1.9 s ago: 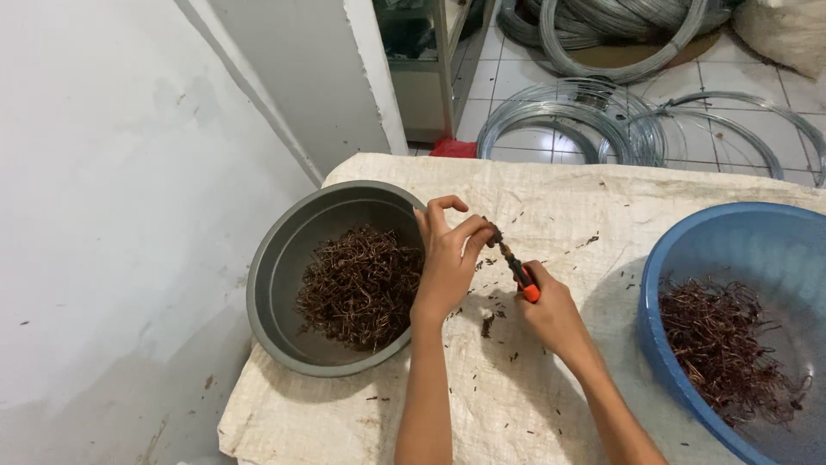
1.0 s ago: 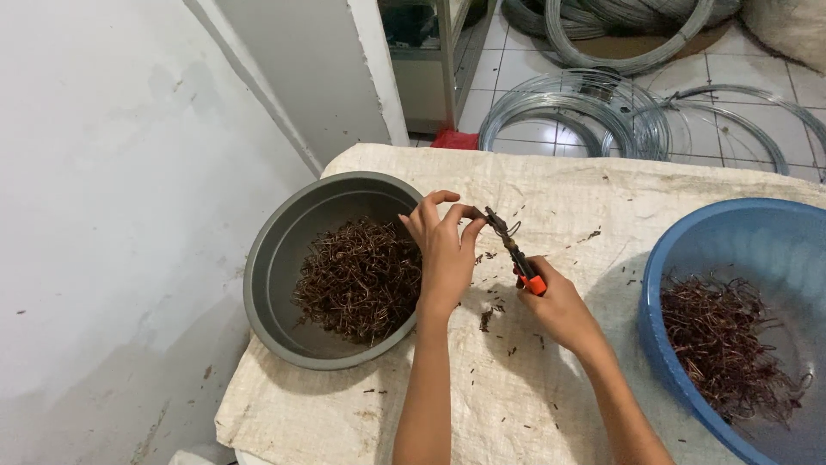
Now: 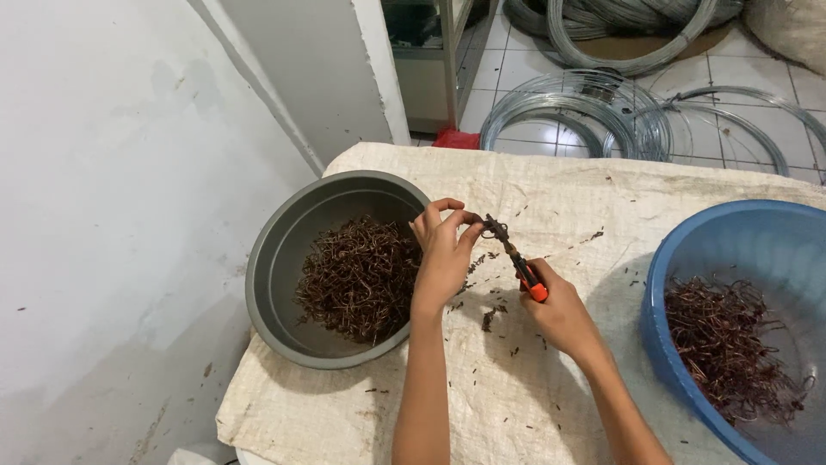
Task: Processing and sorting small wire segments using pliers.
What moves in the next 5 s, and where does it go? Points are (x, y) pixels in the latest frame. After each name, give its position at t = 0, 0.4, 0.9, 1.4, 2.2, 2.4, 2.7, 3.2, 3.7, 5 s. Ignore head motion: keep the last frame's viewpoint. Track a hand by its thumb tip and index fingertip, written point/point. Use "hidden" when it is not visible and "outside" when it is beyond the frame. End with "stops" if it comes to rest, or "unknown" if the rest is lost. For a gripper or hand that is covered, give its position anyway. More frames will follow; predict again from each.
black and orange pliers: (525, 271) (526, 273) (528, 272) (531, 269) (529, 270) (527, 272) (530, 274) (555, 283) (546, 271) (532, 291)
small curled wire segment: (493, 230) (494, 230) (499, 230) (512, 224) (510, 226) (509, 228) (512, 233) (532, 246) (495, 249) hidden
left hand: (481, 226)/(481, 228) (482, 224)/(480, 227) (487, 225)/(483, 226) (495, 216)/(496, 205) (516, 222)/(502, 233) (513, 220)/(504, 236) (519, 227)/(512, 247) (544, 242)/(532, 257) (499, 241)/(489, 249) (613, 291)/(601, 279)
right hand: (528, 301)/(517, 277) (528, 302)/(518, 278) (530, 301)/(520, 278) (531, 299)/(526, 280) (528, 302)/(525, 281) (531, 305)/(522, 282) (530, 304)/(526, 285) (554, 309)/(550, 294) (554, 299)/(560, 293) (734, 279)/(750, 284)

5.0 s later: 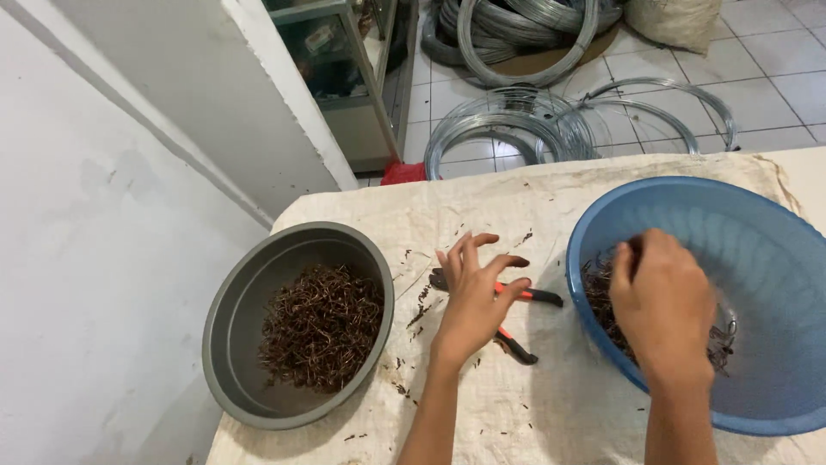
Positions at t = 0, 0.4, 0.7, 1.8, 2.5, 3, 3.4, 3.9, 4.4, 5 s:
tangled clump of brown wire segments: (321, 328) (321, 328) (315, 311) (310, 310) stops
left hand: (528, 282)/(520, 274) (435, 255)/(426, 247) (320, 298)/(307, 298) (308, 317)/(303, 319) (318, 324)/(313, 316) (319, 320)/(311, 315) (320, 322)/(317, 324) (320, 323)/(315, 327) (301, 301)/(300, 305) (298, 299)/(301, 303)
right hand: (622, 250)/(637, 251) (523, 268)/(535, 253) (343, 290)/(347, 273) (348, 322)/(336, 309) (346, 319)/(334, 309) (341, 320)/(323, 299) (340, 319)/(324, 302) (340, 318)/(323, 300) (338, 311)/(325, 295) (323, 310)/(323, 293)

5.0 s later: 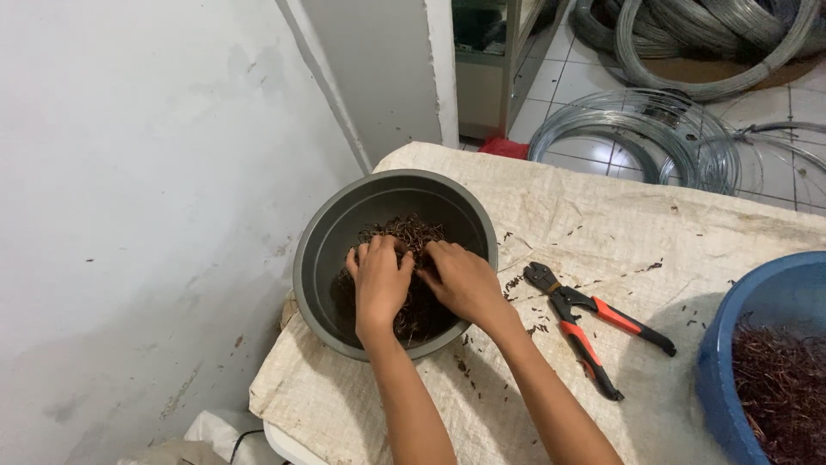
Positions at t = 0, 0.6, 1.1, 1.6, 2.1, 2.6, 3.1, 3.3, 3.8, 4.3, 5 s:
small hooked wire segment: hidden hidden hidden hidden hidden hidden hidden hidden hidden (480, 236) (619, 258)
tangled clump of brown wire segments: (407, 262) (407, 261) (407, 261) (407, 265) (408, 265) (411, 263) (411, 265) (409, 264) (408, 265) (401, 279) (401, 279)
left hand: (406, 254)/(405, 258) (404, 254)/(401, 257) (407, 249)/(404, 251) (413, 250)/(412, 248) (420, 244)/(419, 241) (402, 244)/(399, 244) (393, 244)/(392, 246) (382, 245)/(381, 244) (381, 234)/(374, 229) (472, 215)/(467, 209) (598, 272)/(597, 251)
right hand: (428, 274)/(430, 256) (423, 276)/(431, 259) (429, 277)/(428, 258) (429, 282)/(430, 261) (435, 281)/(432, 258) (438, 276)/(434, 252) (437, 263)/(433, 248) (436, 257)/(436, 241) (427, 267)/(425, 239) (481, 241)/(481, 238) (618, 285)/(619, 279)

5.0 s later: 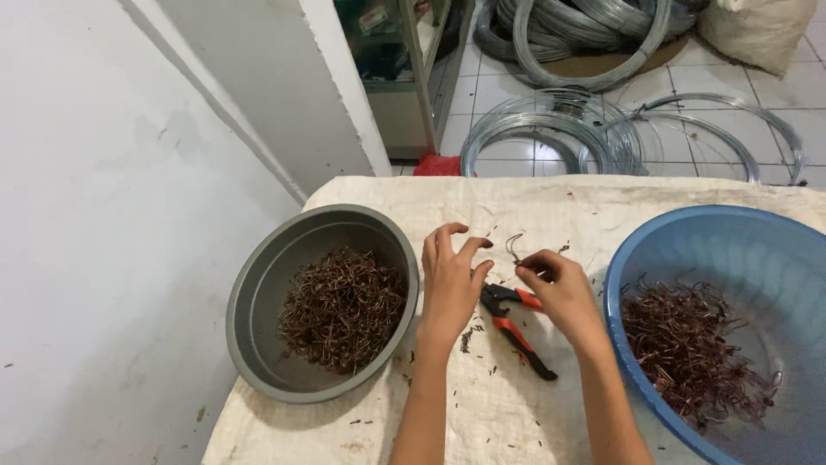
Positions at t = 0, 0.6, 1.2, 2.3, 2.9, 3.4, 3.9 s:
small hooked wire segment: (514, 249) (504, 260) (494, 266) (509, 255) (507, 259) (505, 256) (495, 251)
left hand: (493, 266)/(488, 248) (504, 256)/(496, 259) (490, 257)/(485, 259) (503, 256)/(497, 252) (505, 266)/(499, 262) (501, 268)/(495, 265) (496, 261)/(489, 260)
right hand: (517, 274)/(519, 268) (508, 282)/(512, 274) (506, 274)/(508, 269) (522, 263)/(514, 263) (518, 266)/(509, 272) (518, 264)/(511, 265) (526, 255)/(515, 262)

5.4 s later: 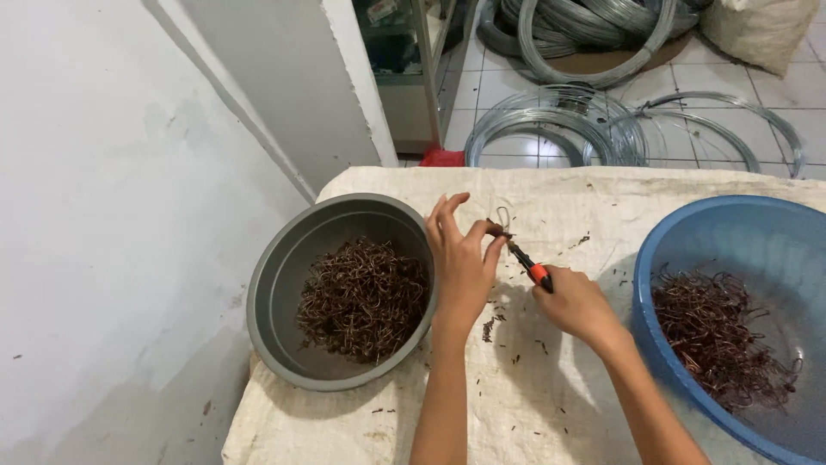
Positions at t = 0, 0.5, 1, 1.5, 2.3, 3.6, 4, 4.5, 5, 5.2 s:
black and orange pliers: (530, 265) (546, 261) (564, 258) (563, 256) (546, 270) (546, 284) (563, 270) (552, 266) stops
small hooked wire segment: (505, 225) (502, 227) (505, 231) (507, 232) (498, 227) (501, 225) (511, 218) (511, 222) (523, 235) (523, 232)
left hand: (507, 241)/(496, 235) (504, 239)/(496, 237) (507, 242)/(497, 240) (510, 243)/(500, 241) (500, 238)/(491, 238) (507, 235)/(502, 232) (507, 224)/(509, 238) (503, 222)/(512, 236) (516, 224)/(522, 241) (506, 222)/(506, 224)
right hand: (534, 290)/(539, 280) (547, 288)/(550, 284) (551, 282)/(560, 286) (547, 284)/(557, 293) (550, 295)/(559, 264) (548, 321)/(530, 313) (554, 299)/(558, 265) (551, 293)/(562, 256) (550, 293)/(555, 265) (543, 298)/(537, 279)

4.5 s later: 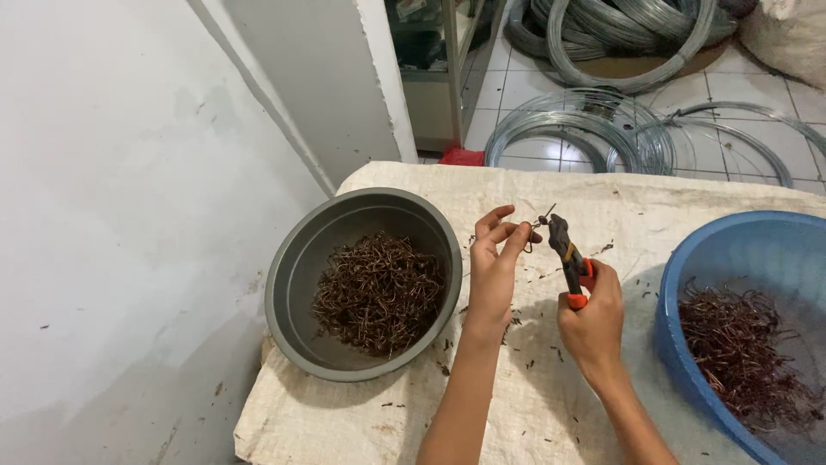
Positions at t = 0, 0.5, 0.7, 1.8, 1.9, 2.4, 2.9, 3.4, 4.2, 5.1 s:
black and orange pliers: (574, 274) (575, 275) (570, 278) (559, 286) (560, 287) (573, 277) (575, 277) (559, 293) (559, 301) (559, 301)
small hooked wire segment: (538, 226) (547, 239) (546, 237) (534, 242) (533, 241) (535, 247) (527, 251) (516, 246) hidden hidden
tangled clump of brown wire segments: (377, 294) (377, 294) (377, 294) (377, 294) (377, 294) (377, 294) (377, 294) (377, 294) (377, 294) (368, 268)
left hand: (530, 225)/(537, 240) (543, 228)/(548, 246) (533, 225)/(533, 227) (526, 235)/(523, 233) (526, 234)/(525, 233) (525, 237)/(522, 248) (529, 258)/(519, 259) (516, 254)/(505, 251) (616, 289)/(602, 269) (368, 280)/(350, 269)
right hand: (570, 300)/(584, 264) (568, 300)/(576, 272) (561, 305)/(556, 286) (551, 313)/(547, 305) (552, 311)/(549, 305) (574, 307)/(572, 289) (584, 297)/(589, 290) (547, 322)/(581, 289) (740, 290)/(788, 261) (396, 270)/(391, 255)

